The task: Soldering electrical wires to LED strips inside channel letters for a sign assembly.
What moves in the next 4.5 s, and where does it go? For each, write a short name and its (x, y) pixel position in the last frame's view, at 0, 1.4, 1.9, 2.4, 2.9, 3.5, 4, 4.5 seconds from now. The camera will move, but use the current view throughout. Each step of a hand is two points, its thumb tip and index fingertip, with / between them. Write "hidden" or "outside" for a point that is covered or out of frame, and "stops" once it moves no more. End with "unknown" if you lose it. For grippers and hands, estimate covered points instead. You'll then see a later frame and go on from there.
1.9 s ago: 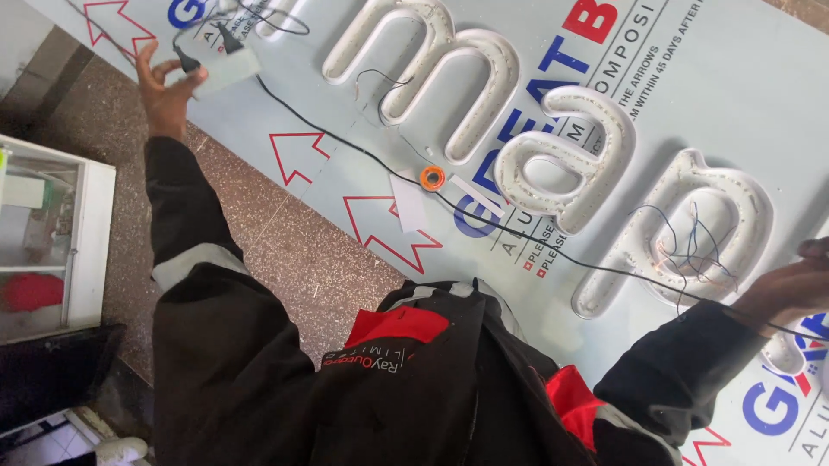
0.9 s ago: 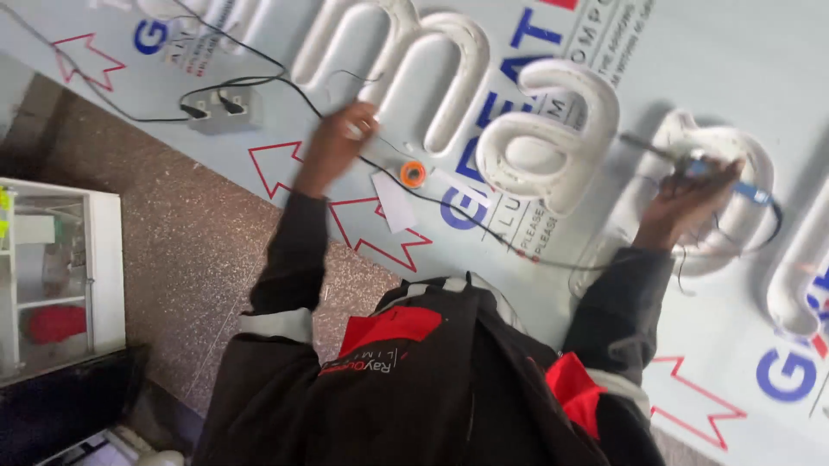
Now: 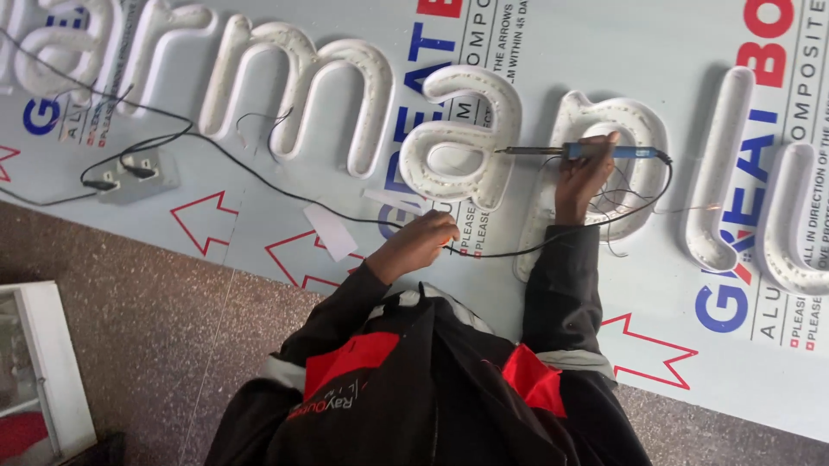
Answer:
blue soldering iron: (583, 151) (568, 152) stops
left hand: (440, 250)/(455, 237) (479, 179)/(472, 166) (479, 178)/(473, 178) (481, 177)/(475, 176) (476, 178)/(471, 163) (479, 178)/(474, 172) (479, 178)/(474, 174) (479, 177)/(474, 179)
right hand: (619, 134)/(583, 142) (590, 129)/(558, 147) (585, 128)/(555, 147) (582, 130)/(557, 148) (582, 131)/(557, 148) (586, 130)/(560, 149) (585, 130)/(559, 148) (593, 131)/(561, 149)

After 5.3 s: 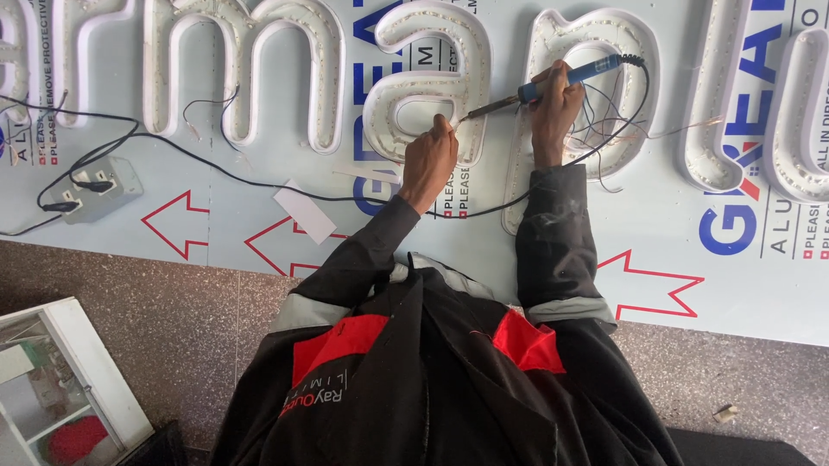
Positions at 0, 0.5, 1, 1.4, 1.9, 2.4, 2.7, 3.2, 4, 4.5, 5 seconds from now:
blue soldering iron: (543, 88) (542, 87) (544, 86) (543, 86) (546, 87) (544, 87) (543, 87) (550, 85) (574, 84) (675, 112) (673, 110)
orange solder spool: hidden hidden hidden hidden hidden hidden hidden hidden (410, 194) (330, 80) (357, 117)
left hand: (453, 131)/(446, 133) (454, 132)/(446, 129) (454, 132)/(446, 126) (454, 131)/(446, 127) (454, 133)/(447, 129) (452, 133)/(445, 126) (451, 132)/(445, 128) (449, 135)/(447, 133) (433, 178)/(427, 178) (340, 75)/(331, 68) (471, 100)/(464, 85)
right hand: (561, 61)/(536, 86) (560, 62)/(534, 85) (564, 60)/(536, 84) (562, 60)/(536, 86) (566, 60)/(540, 84) (566, 57)/(535, 82) (565, 58)/(531, 80) (583, 57)/(542, 75) (631, 66)/(586, 74) (733, 125)/(689, 102) (729, 123)/(689, 100)

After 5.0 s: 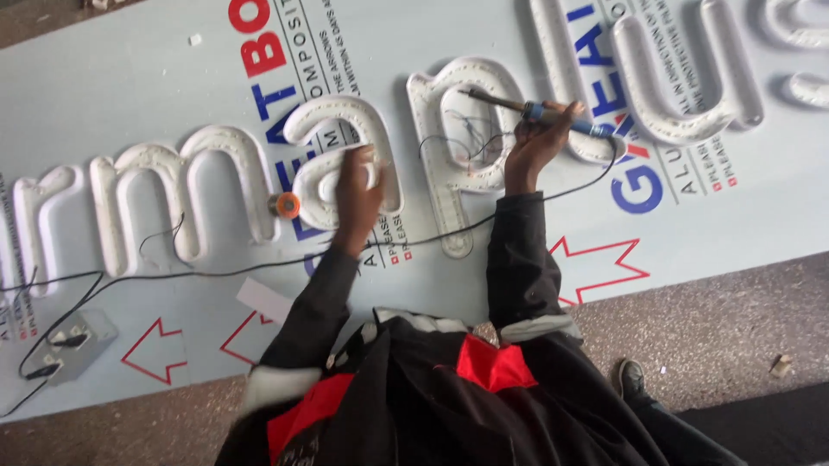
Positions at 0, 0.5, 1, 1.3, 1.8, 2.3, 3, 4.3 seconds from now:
blue soldering iron: (539, 114) (525, 106) (555, 91) (471, 109) (449, 131) (443, 140) (443, 144) (440, 146)
short thin wire: hidden (448, 154) (363, 194) (324, 174) (373, 202) (379, 197) stops
left hand: (377, 161)/(364, 152) (410, 156)/(409, 153) (348, 176)/(344, 168) (321, 177)/(319, 175) (384, 199)/(382, 200) stops
right hand: (583, 109)/(548, 103) (567, 93)/(533, 92) (592, 103)/(564, 90) (505, 101)/(478, 96) (469, 109)/(448, 121) (452, 116)/(441, 137) (449, 119)/(432, 139) (449, 120)/(433, 140)

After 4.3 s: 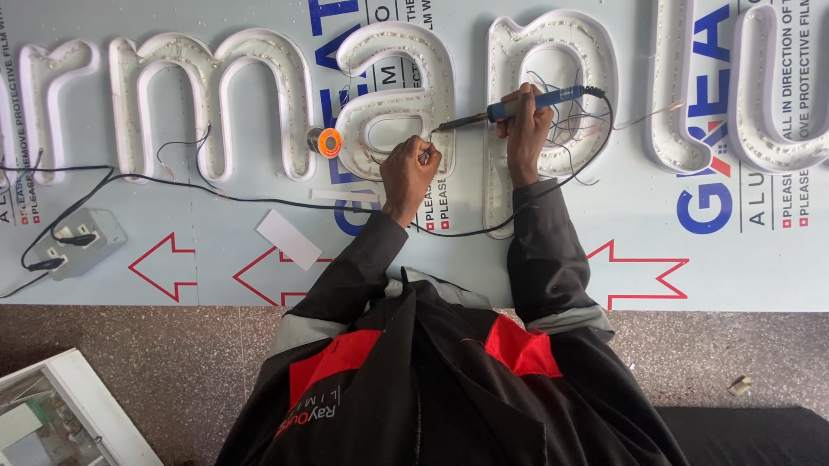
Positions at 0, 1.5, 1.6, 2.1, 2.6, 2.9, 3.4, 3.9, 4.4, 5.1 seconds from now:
blue soldering iron: (508, 110) (528, 110) (529, 109) (556, 103) (646, 103) (651, 105) (599, 98) (561, 100) (521, 108) (500, 93)
short thin wire: (426, 151) (428, 148) (429, 150) (425, 143) (380, 155) stops
short thin wire: hidden hidden hidden hidden hidden (560, 139) (373, 148) (411, 218) (403, 251) (408, 230)
left hand: (431, 148)/(428, 152) (431, 146)/(429, 153) (431, 147)/(429, 153) (429, 147)/(427, 151) (530, 160)/(531, 151) (556, 171)/(556, 168) (369, 158)/(375, 153) (413, 183)/(413, 180) (426, 168)/(422, 172) (421, 145)/(418, 150)
right hand: (528, 82)/(501, 101) (557, 90)/(526, 99) (561, 92)/(528, 99) (600, 97)/(562, 92) (686, 111)/(658, 97) (691, 108)/(657, 96) (639, 89)/(606, 90) (600, 88)/(566, 93) (548, 87)/(521, 101) (525, 65)/(509, 89)

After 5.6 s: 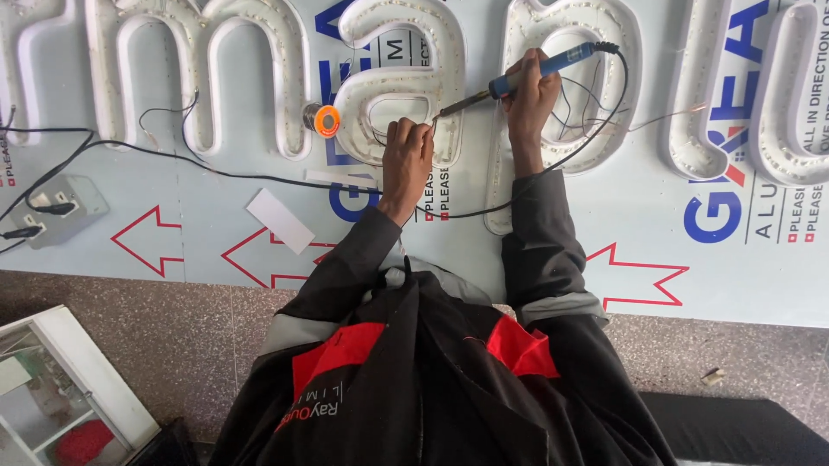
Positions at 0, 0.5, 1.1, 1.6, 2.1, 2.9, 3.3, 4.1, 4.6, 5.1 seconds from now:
blue soldering iron: (514, 82) (515, 81) (515, 82) (519, 80) (519, 79) (526, 78) (525, 77) (551, 90) (682, 170) (664, 115)
orange solder spool: (324, 120) (324, 120) (324, 120) (324, 120) (324, 120) (324, 120) (324, 120) (316, 136) (358, 206) hidden
short thin wire: (405, 227) (404, 228) (404, 228) (406, 221) (407, 221) (406, 224) (407, 217) (402, 181) stops
left hand: (430, 133)/(428, 133) (430, 134)/(428, 133) (429, 133)/(428, 134) (430, 133)/(427, 136) (429, 132)/(427, 136) (429, 132)/(427, 134) (415, 148)/(412, 140) (318, 131)/(294, 122) (364, 186)/(373, 203) (430, 235)/(430, 241)
right hand: (533, 50)/(513, 79) (534, 48)/(515, 76) (536, 48)/(513, 77) (542, 51)/(519, 76) (543, 48)/(520, 74) (556, 49)/(529, 76) (556, 47)/(530, 73) (588, 68)/(569, 81) (716, 181)/(686, 180) (699, 114)/(662, 108)

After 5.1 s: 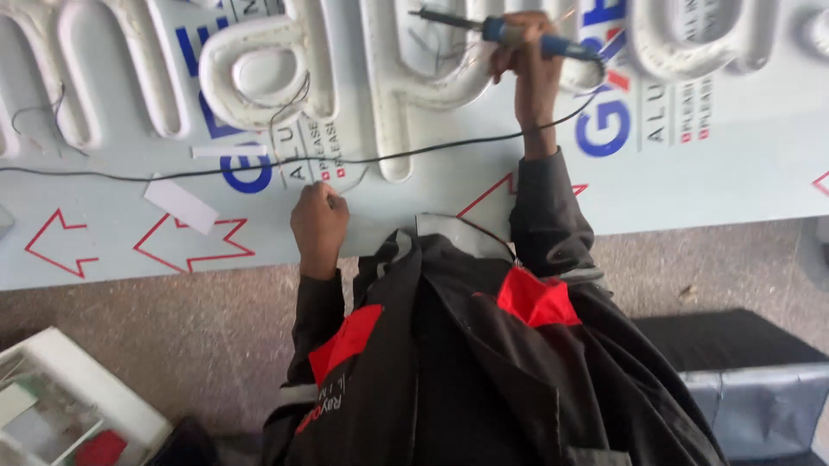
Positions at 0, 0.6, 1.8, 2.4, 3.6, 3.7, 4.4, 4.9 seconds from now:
blue soldering iron: (508, 32) outside (490, 40) (509, 37) (467, 28) (474, 31) (476, 29) (486, 28)
orange solder spool: hidden hidden (429, 148) (343, 173) hidden hidden (335, 182) (335, 182)
left hand: (332, 197)/(333, 202) (394, 165)/(389, 164) (423, 122)/(438, 111) (344, 151)/(334, 151) (327, 117)/(332, 116) (332, 121)/(331, 110) (368, 113)/(363, 105) (367, 114)/(368, 105)
right hand: (533, 25)/(509, 24) outside (501, 74)/(490, 39) (536, 31)/(512, 37) outside/(467, 14) outside/(473, 28) outside/(472, 26) outside/(484, 26)

